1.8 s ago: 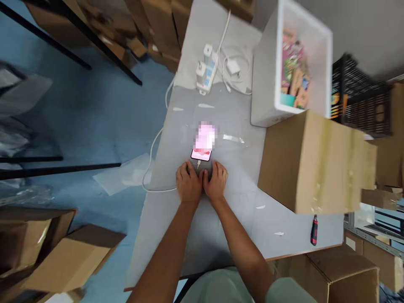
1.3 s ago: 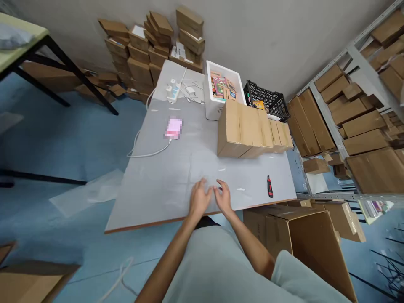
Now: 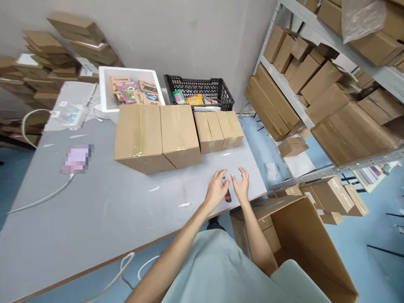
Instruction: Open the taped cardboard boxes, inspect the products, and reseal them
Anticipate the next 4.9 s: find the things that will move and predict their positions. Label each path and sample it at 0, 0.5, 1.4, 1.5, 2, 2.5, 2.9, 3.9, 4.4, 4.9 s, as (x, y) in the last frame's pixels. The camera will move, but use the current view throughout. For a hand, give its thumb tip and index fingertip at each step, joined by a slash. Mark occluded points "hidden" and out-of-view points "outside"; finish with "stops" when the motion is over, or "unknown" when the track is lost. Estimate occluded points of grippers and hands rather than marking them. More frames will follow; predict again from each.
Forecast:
small taped cardboard box with white label: (230, 129) (229, 127) (236, 169) (224, 180) (135, 214) (154, 210) (144, 207) (139, 207) (149, 209) (157, 208)
left hand: (228, 178)/(228, 170) (215, 156)/(212, 150) (182, 180)/(185, 172) (173, 184)/(177, 176) (109, 217)/(112, 208) (137, 240)/(133, 227) (115, 225)/(122, 222) (110, 228)/(110, 220) (117, 223)/(121, 217) (134, 237)/(135, 223)
right hand: (232, 174)/(237, 168) (219, 137)/(234, 133) (239, 184)/(261, 181) (227, 200)/(252, 191) (156, 244)/(159, 209) (173, 217)/(189, 200) (174, 206)/(181, 200) (173, 207)/(180, 200) (180, 199)/(185, 194) (185, 216)/(188, 206)

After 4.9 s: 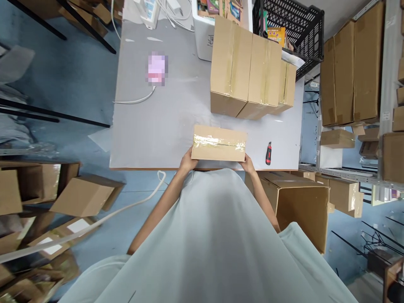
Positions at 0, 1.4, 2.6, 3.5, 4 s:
small taped cardboard box with white label: (219, 144) (218, 140) (224, 147) (209, 144) (227, 147)
left hand: (201, 158)/(199, 147) (188, 145)/(196, 151) (202, 145)/(204, 143) (193, 145)/(189, 141) (199, 142)/(196, 140)

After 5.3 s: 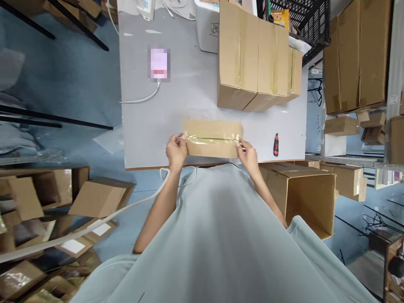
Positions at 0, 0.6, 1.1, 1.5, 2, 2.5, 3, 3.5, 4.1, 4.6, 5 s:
small taped cardboard box with white label: (212, 139) (223, 139) (227, 139) stops
red and black utility knife: (276, 145) (276, 145) (276, 145) (276, 145) (276, 145) (276, 145) (271, 141) (223, 141) (214, 141) (234, 139) (275, 141)
row of three taped cardboard boxes: (257, 61) (257, 61) (257, 61) (259, 68) (276, 80) (277, 69) stops
left hand: (183, 138)/(183, 137) (198, 138)/(192, 133) (224, 78)/(210, 75) (223, 80)/(217, 78) (257, 89)/(246, 88) (229, 108)/(209, 97) (213, 132)/(199, 118) (210, 148)/(205, 132) stops
right hand: (234, 144)/(233, 139) (244, 143)/(242, 140) unknown

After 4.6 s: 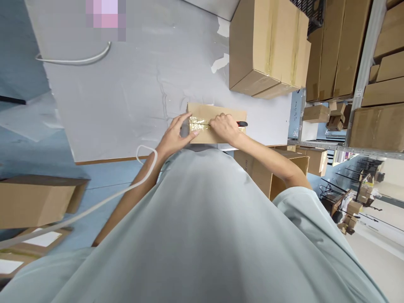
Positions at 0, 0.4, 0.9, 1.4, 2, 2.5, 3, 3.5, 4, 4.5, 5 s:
small taped cardboard box with white label: (216, 124) (218, 126) (218, 123) (219, 123) (212, 125) (202, 123) (230, 126) (233, 126) (233, 125) (233, 126) (236, 128)
red and black utility knife: (229, 125) (268, 128) (230, 126) (240, 130) (251, 133) (238, 127) (259, 115) (243, 131) (225, 138) stops
left hand: (199, 133)/(192, 114) (199, 133)/(190, 114) (201, 130)/(190, 112) (201, 120)/(192, 112) (189, 118)/(179, 112) (161, 113)/(155, 111) (205, 124)/(199, 114) (218, 121)/(214, 112) (216, 122)/(214, 113) (214, 123)/(215, 115) (217, 127)/(219, 118)
right hand: (217, 123)/(214, 128) (256, 125)/(253, 129) (217, 124)/(216, 125) unknown

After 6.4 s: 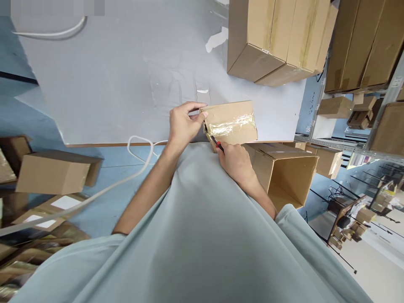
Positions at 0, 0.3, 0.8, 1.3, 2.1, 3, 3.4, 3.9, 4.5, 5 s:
small taped cardboard box with white label: (230, 125) (230, 124) (229, 124) (232, 125) (203, 110) (199, 109) (199, 109) (201, 110) stops
red and black utility knife: (217, 144) (216, 143) (211, 137) (211, 142) (240, 122) (235, 116) (234, 117) (237, 114) (237, 117) (238, 121)
left hand: (208, 112)/(209, 108) (208, 112)/(208, 108) (207, 113)/(210, 108) (208, 113)/(212, 109) (190, 87)/(181, 80) (232, 113)/(232, 107) (232, 109)/(228, 113) (234, 110)/(231, 111) (231, 110)/(233, 112) (235, 113)/(239, 108)
right hand: (218, 149)/(220, 149) (216, 149)/(218, 149) (212, 141)/(214, 144) (216, 149)/(213, 152) (236, 120)/(233, 119) (235, 119)/(231, 119) (234, 121)/(231, 121) (235, 121)/(232, 120) (237, 121)/(235, 121) (239, 123)/(238, 126)

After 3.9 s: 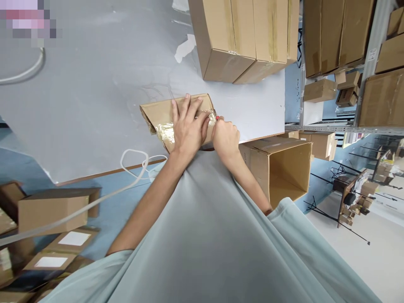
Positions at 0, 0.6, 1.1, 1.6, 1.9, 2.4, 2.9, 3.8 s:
small taped cardboard box with white label: (181, 123) (181, 124) (183, 124) (187, 124) (184, 125) (169, 131) (193, 115) (195, 116)
red and black utility knife: (218, 119) (219, 122) (221, 126) (225, 134) (237, 138) (216, 130) (210, 128) (194, 122)
left hand: (214, 117)/(212, 117) (211, 117)/(215, 118) (215, 119)/(219, 113) (213, 121)/(218, 118) (212, 127)/(213, 120) (170, 139)/(164, 129) (164, 132)/(164, 124) (172, 132)/(167, 114)
right hand: (218, 126)/(215, 126) (219, 127)/(219, 126) (222, 127)/(223, 130) (226, 138)/(226, 140) (232, 137)/(230, 138) (207, 119)/(209, 125) unknown

